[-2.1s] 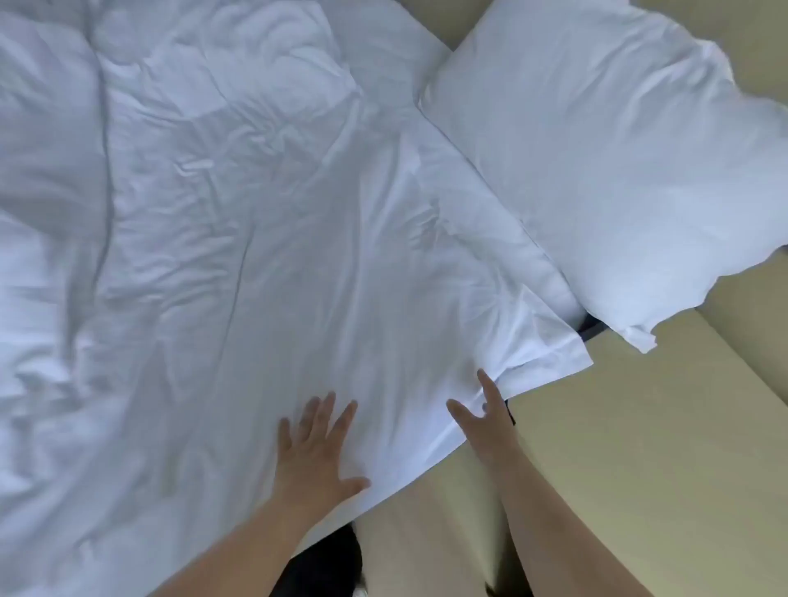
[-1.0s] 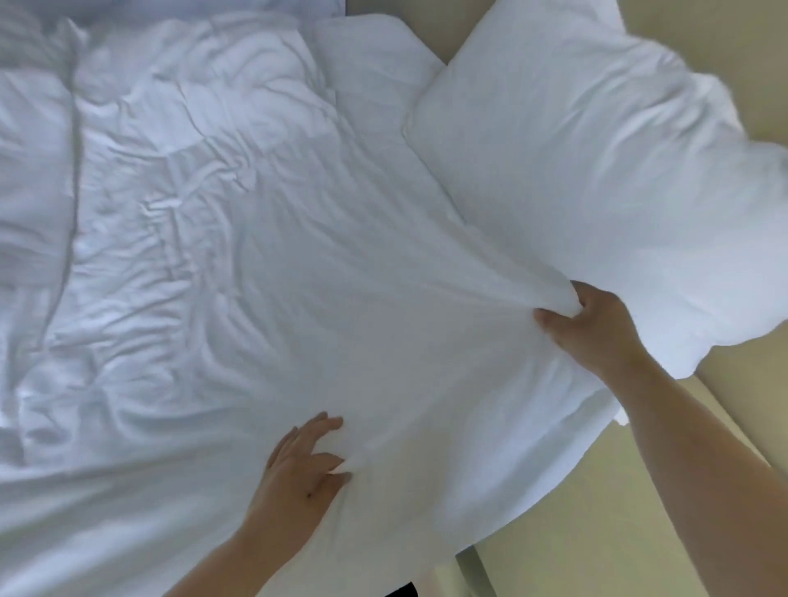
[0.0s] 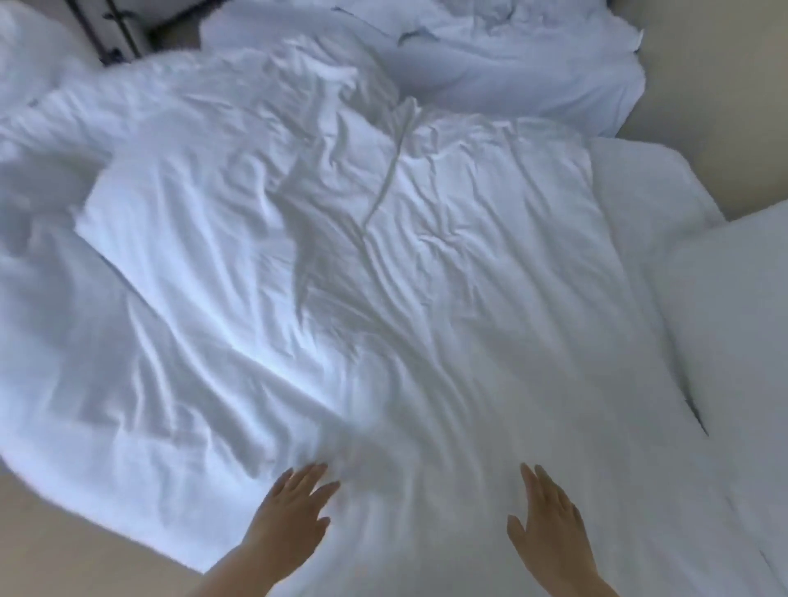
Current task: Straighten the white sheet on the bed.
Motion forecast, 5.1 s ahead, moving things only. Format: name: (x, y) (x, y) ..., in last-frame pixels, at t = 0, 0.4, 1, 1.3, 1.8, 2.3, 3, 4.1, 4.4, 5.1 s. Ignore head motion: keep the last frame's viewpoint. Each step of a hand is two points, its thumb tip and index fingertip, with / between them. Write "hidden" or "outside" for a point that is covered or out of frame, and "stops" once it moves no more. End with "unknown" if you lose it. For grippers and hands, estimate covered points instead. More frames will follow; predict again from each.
white duvet sheet: (345, 295) (345, 295) (256, 239) (265, 226) (241, 220) (189, 221) (74, 196) (51, 215) (50, 209) (113, 238)
left hand: (321, 570)/(335, 516) (104, 486)/(111, 450) outside (5, 245)/(17, 225) outside/(13, 299) outside outside outside outside outside
right hand: (503, 497)/(523, 441) (172, 393)/(223, 346) (39, 323)/(58, 326) (48, 282)/(44, 291) outside outside/(36, 229) outside outside outside outside

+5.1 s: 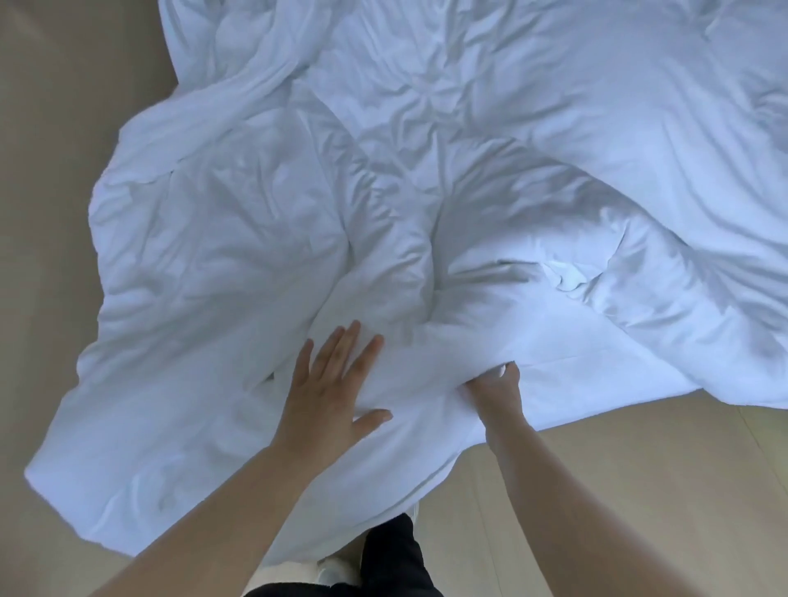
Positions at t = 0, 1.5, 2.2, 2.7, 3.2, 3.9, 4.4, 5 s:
white duvet sheet: (456, 197) (493, 253) (382, 190) (382, 190) (401, 186) (258, 48) (258, 19) outside
left hand: (388, 407)/(373, 336) (357, 436)/(344, 445) outside (78, 200)/(105, 153) (191, 131)/(197, 126) (6, 37)/outside outside outside
right hand: (452, 362)/(493, 350) (499, 522)/(513, 502) (136, 305)/(188, 265) (130, 284)/(201, 266) (194, 258)/(208, 262) outside (41, 64)/(87, 52) outside

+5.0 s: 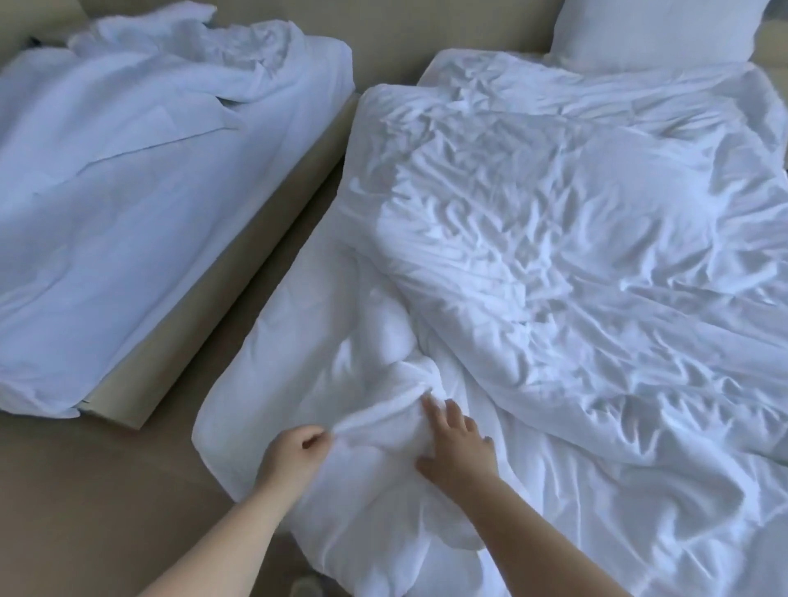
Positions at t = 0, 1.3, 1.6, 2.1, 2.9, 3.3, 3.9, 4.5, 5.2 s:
white duvet sheet: (554, 308) (366, 350) (193, 331) (312, 315) (374, 258) (408, 220) (424, 125) (492, 91) (511, 80)
left hand: (331, 427)/(338, 445) (49, 406)/(21, 413) outside (134, 415)/(131, 422) (236, 269)/(253, 252) (302, 226)/(322, 215) (361, 105)/(373, 94) (414, 77)/(418, 84) (458, 65)/(465, 78)
right hand: (415, 452)/(421, 383) (220, 574)/(227, 580) (165, 472)/(203, 454) (180, 496)/(236, 479) (233, 407)/(277, 401) (294, 235)/(326, 232) (353, 161)/(357, 175) (417, 106)/(434, 129) (457, 107)/(479, 109)

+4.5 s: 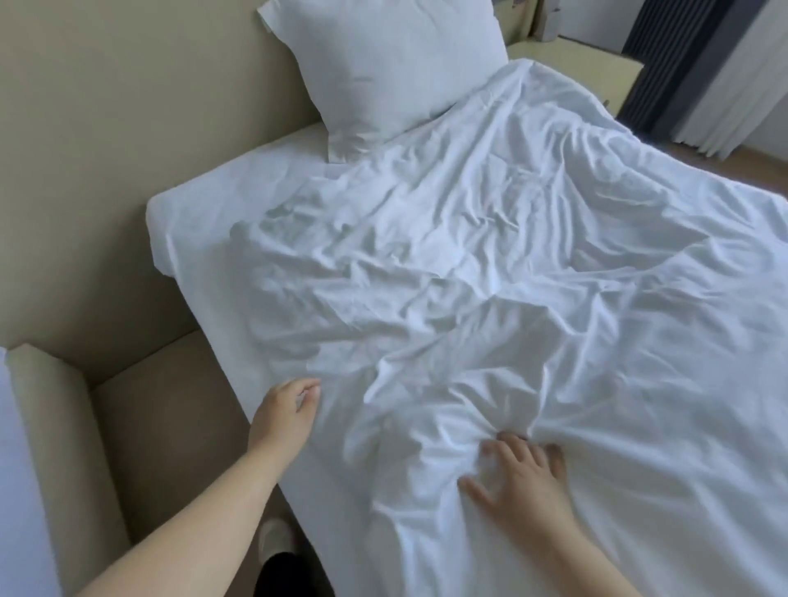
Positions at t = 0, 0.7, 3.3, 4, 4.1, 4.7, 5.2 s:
white duvet sheet: (566, 332) (420, 228) (288, 159) (305, 193) (309, 192) (304, 187) (280, 176)
left hand: (314, 382)/(317, 375) (272, 237)/(274, 234) (183, 127)/(189, 129) (203, 213)/(239, 182) (240, 195)/(264, 173) (198, 213)/(240, 185) (159, 184)/(179, 181)
right hand: (455, 479)/(480, 453) (356, 310)/(385, 286) (251, 185)/(257, 200) (241, 244)/(258, 226) (240, 224)/(249, 211) (227, 230)/(232, 218) (206, 225)/(203, 226)

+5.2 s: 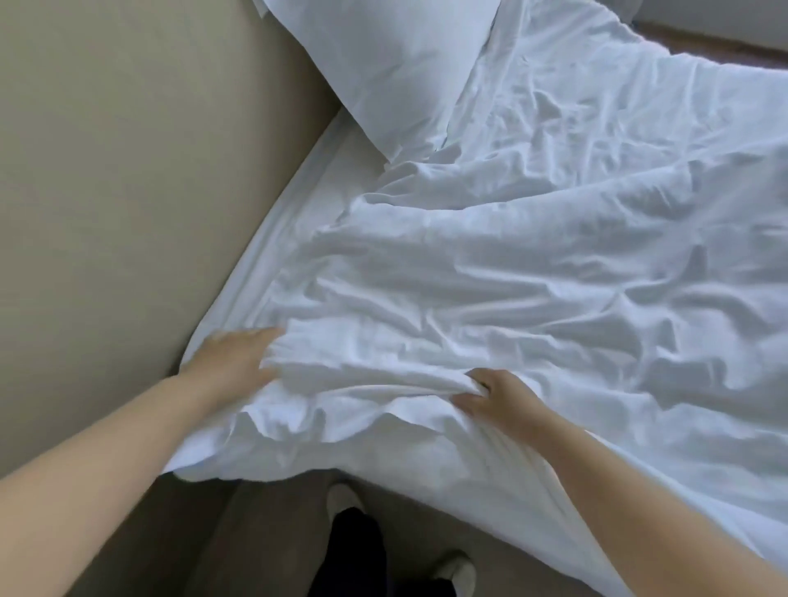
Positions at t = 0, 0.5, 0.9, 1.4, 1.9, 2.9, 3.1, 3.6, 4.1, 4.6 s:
white duvet sheet: (591, 283) (624, 305) (721, 364) outside outside (739, 257) (730, 243) (720, 171) (673, 209) (754, 232)
left hand: (291, 360)/(296, 331) (323, 427)/(353, 356) (373, 482)/(348, 440) outside (277, 513)/(196, 534) (509, 267)/(498, 230) (531, 256)/(499, 231) (570, 183)/(523, 210) (533, 239)/(509, 246) (626, 264)/(600, 270)
right hand: (449, 393)/(460, 401) (477, 479)/(489, 403) (565, 499)/(543, 416) (656, 581)/(702, 529) outside (667, 302)/(681, 278) (662, 304)/(666, 312) (780, 274)/outside (655, 272)/(663, 289) (753, 344)/(768, 321)

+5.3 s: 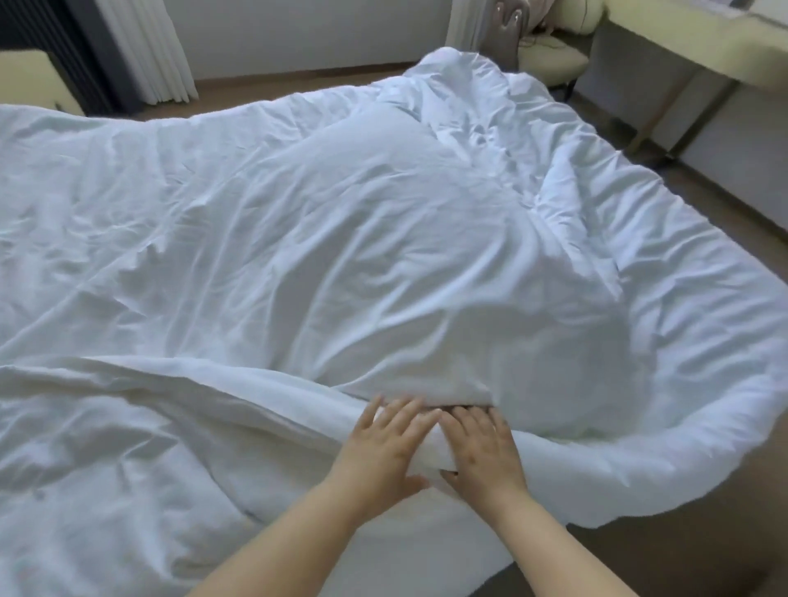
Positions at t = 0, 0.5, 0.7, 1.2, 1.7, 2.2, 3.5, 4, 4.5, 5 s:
white duvet sheet: (320, 295) (436, 271) (441, 269) (517, 149) (465, 180) (508, 186) (686, 170) (691, 169) (715, 184) outside
left hand: (427, 508)/(433, 424) (475, 427)/(444, 435) (526, 385)/(475, 403) (503, 160)/(460, 173) (488, 224)/(452, 205) (576, 237)/(529, 270) (734, 213)/(745, 217) (739, 260)/(735, 257) (786, 310)/(777, 325) outside
right hand: (436, 508)/(439, 420) (600, 454)/(612, 419) (675, 412)/(689, 388) (702, 151)/(676, 152) (553, 198)/(544, 213) (636, 270)/(634, 236) outside/(779, 233) (750, 267)/(743, 263) (762, 271)/(731, 255) outside

